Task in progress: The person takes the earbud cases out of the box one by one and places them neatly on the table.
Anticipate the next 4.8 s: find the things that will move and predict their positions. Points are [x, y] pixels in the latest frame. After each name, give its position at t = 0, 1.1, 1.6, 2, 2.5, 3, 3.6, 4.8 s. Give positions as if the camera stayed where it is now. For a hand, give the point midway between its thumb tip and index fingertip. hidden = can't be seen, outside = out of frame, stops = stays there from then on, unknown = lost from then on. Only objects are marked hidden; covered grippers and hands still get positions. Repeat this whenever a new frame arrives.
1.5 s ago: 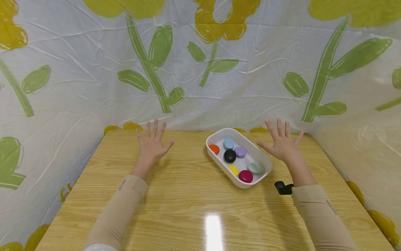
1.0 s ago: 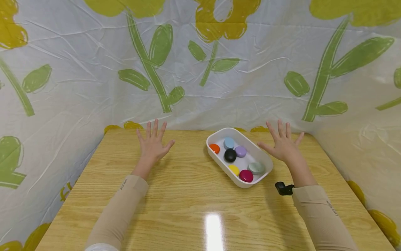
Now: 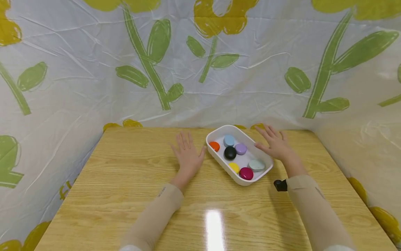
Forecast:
white plastic box: [239, 155] [239, 155] [239, 154] [239, 154] [235, 156] [227, 159] [216, 163] [189, 171]
yellow earbud case: [234, 167] [236, 168] [235, 167] [234, 167] [228, 168] [216, 170] [203, 173] [176, 179]
magenta earbud case: [246, 174] [246, 173] [246, 173] [246, 173] [239, 176] [226, 179] [211, 185] [182, 193]
lavender earbud case: [241, 149] [240, 148] [240, 149] [240, 148] [238, 151] [233, 155] [224, 161] [202, 169]
light blue earbud case: [229, 140] [228, 140] [229, 140] [229, 140] [227, 141] [224, 144] [219, 148] [200, 156]
black earbud case: [230, 153] [230, 153] [229, 152] [230, 152] [227, 153] [220, 156] [211, 160] [189, 166]
left hand: [203, 139] [227, 152] [227, 155] [226, 155] [220, 154] [211, 153] [201, 155] [176, 160]
right hand: [262, 136] [256, 140] [256, 140] [255, 140] [254, 143] [249, 149] [242, 156] [219, 165]

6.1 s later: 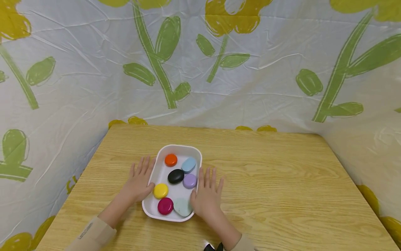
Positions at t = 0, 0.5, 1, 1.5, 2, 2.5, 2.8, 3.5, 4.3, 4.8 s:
yellow earbud case: [160, 190] [158, 192] [158, 192] [158, 192] [157, 192] [159, 192] [160, 193] [188, 164] [213, 165] [214, 165]

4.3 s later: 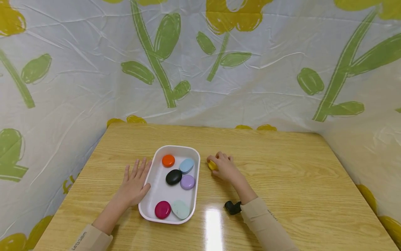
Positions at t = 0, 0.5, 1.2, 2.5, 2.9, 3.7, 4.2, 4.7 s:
magenta earbud case: [162, 210] [162, 210] [162, 210] [162, 211] [162, 210] [205, 166] [231, 165] [231, 167]
right hand: [216, 166] [216, 167] [193, 170] [166, 217] [166, 216] [207, 170] [232, 166] [233, 167]

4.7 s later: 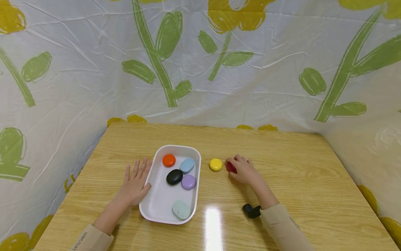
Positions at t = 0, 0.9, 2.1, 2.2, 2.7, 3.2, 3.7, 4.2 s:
lavender earbud case: [189, 182] [189, 182] [185, 183] [185, 183] [185, 184] [185, 184] [188, 170] [230, 160]
right hand: [234, 167] [217, 162] [187, 177] [188, 178] [188, 182] [187, 183] [192, 171] [231, 161]

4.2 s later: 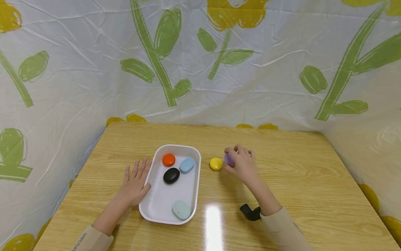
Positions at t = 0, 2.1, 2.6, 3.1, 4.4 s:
lavender earbud case: [230, 160] [252, 168] stops
light blue earbud case: [187, 165] [187, 165] [187, 165] [182, 167] [232, 150]
right hand: [231, 160] [199, 161] [186, 167] [187, 169] [235, 152]

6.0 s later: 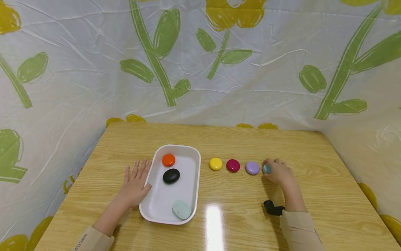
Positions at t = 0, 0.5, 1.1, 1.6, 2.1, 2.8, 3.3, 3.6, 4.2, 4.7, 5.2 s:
black earbud case: [171, 176] [171, 176] [171, 176] [171, 176] [168, 177] [171, 172] [200, 164] [212, 170] [213, 179] [213, 179] [217, 179]
right hand: [270, 169] [241, 156] [190, 166] [175, 173] [172, 180] [175, 175] [201, 166] [214, 172] [216, 180] [215, 176] [188, 184]

